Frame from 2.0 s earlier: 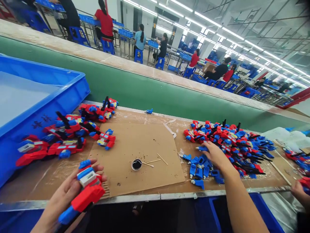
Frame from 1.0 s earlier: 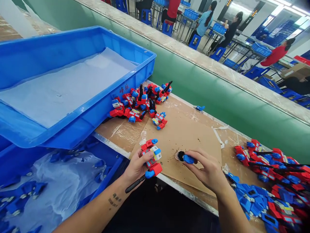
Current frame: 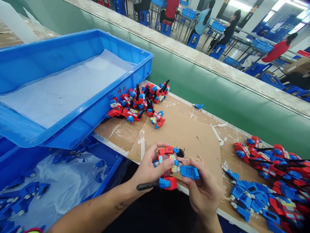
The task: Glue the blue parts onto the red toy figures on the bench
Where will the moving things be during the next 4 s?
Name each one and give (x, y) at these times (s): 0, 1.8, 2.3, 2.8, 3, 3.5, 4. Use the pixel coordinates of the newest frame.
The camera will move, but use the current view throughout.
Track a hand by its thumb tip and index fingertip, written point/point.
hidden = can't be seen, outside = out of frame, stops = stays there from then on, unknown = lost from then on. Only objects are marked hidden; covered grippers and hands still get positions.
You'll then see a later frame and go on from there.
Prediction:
red toy robot figure: (157, 119) hidden (142, 116) (149, 147) (151, 154) (156, 158) (166, 168)
blue plastic leg part: hidden hidden hidden (258, 188) (194, 160) (195, 147) (189, 163)
right hand: (182, 178)/(190, 163) outside (259, 171)/(263, 179) (248, 182)/(261, 173) (192, 161)/(191, 154) (191, 147)/(195, 141) (186, 164)/(192, 155)

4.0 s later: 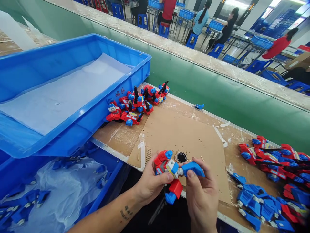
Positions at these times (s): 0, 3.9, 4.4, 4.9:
red toy robot figure: (129, 118) (169, 204) (144, 167) (150, 166)
blue plastic leg part: hidden (193, 177) (204, 166) (186, 153)
left hand: (175, 176)/(171, 161) outside/(191, 195) (143, 155)/(151, 156) (148, 164)/(154, 150)
right hand: (189, 170)/(194, 160) (201, 185)/(199, 165) (198, 168)/(201, 156) (185, 156)/(184, 149)

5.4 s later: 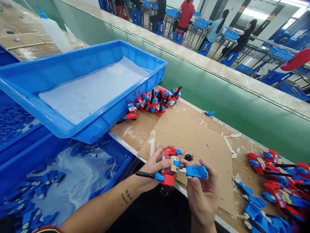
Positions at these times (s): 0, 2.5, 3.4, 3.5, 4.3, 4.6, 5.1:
red toy robot figure: (131, 111) (149, 137) (134, 142) (137, 139) (159, 157) (166, 156) (158, 153)
blue plastic leg part: hidden hidden (232, 184) (229, 180) (195, 156) (222, 164) (228, 173)
left hand: (174, 161)/(174, 148) (140, 147)/(152, 139) (130, 136)/(126, 130) (132, 134)/(129, 129) (165, 152)/(162, 144) (166, 154)/(165, 141) (159, 151)/(159, 145)

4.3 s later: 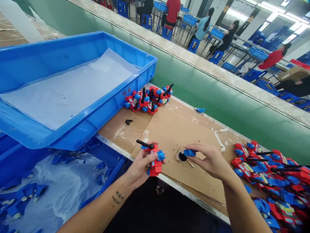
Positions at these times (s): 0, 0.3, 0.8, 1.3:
red toy robot figure: (154, 159) (161, 158) (151, 155) (162, 177)
blue plastic leg part: (189, 153) (214, 160) (220, 167) (219, 175)
left hand: (159, 153)/(156, 145) (160, 155)/(159, 141) (154, 152)/(153, 146) (163, 162)/(165, 158)
right hand: (190, 156)/(186, 150) (213, 163)/(216, 153) (220, 167)/(222, 159) (217, 177)/(220, 164)

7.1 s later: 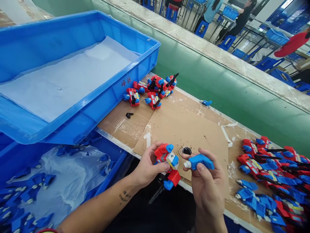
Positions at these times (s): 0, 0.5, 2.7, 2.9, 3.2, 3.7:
blue plastic leg part: (200, 162) (192, 169) hidden hidden hidden hidden
red toy robot figure: (154, 100) (154, 100) (152, 124) (156, 127) (154, 127) (144, 139)
blue plastic leg part: hidden hidden (265, 206) (294, 217) (209, 168) (200, 148)
left hand: (171, 166)/(166, 146) (172, 169)/(164, 149) (149, 137)/(156, 138) (162, 129)/(163, 125) (163, 132)/(163, 119) (145, 137)/(145, 125)
right hand: (198, 162)/(201, 152) (185, 174)/(193, 159) (265, 212)/(268, 202) (269, 202)/(278, 196) (209, 167)/(209, 158) (195, 149)/(199, 143)

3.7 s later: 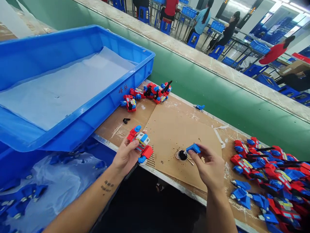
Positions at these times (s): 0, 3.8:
left hand: (141, 141)/(141, 130) (159, 153)/(165, 141)
right hand: (189, 151)/(192, 145) (254, 192)/(252, 193)

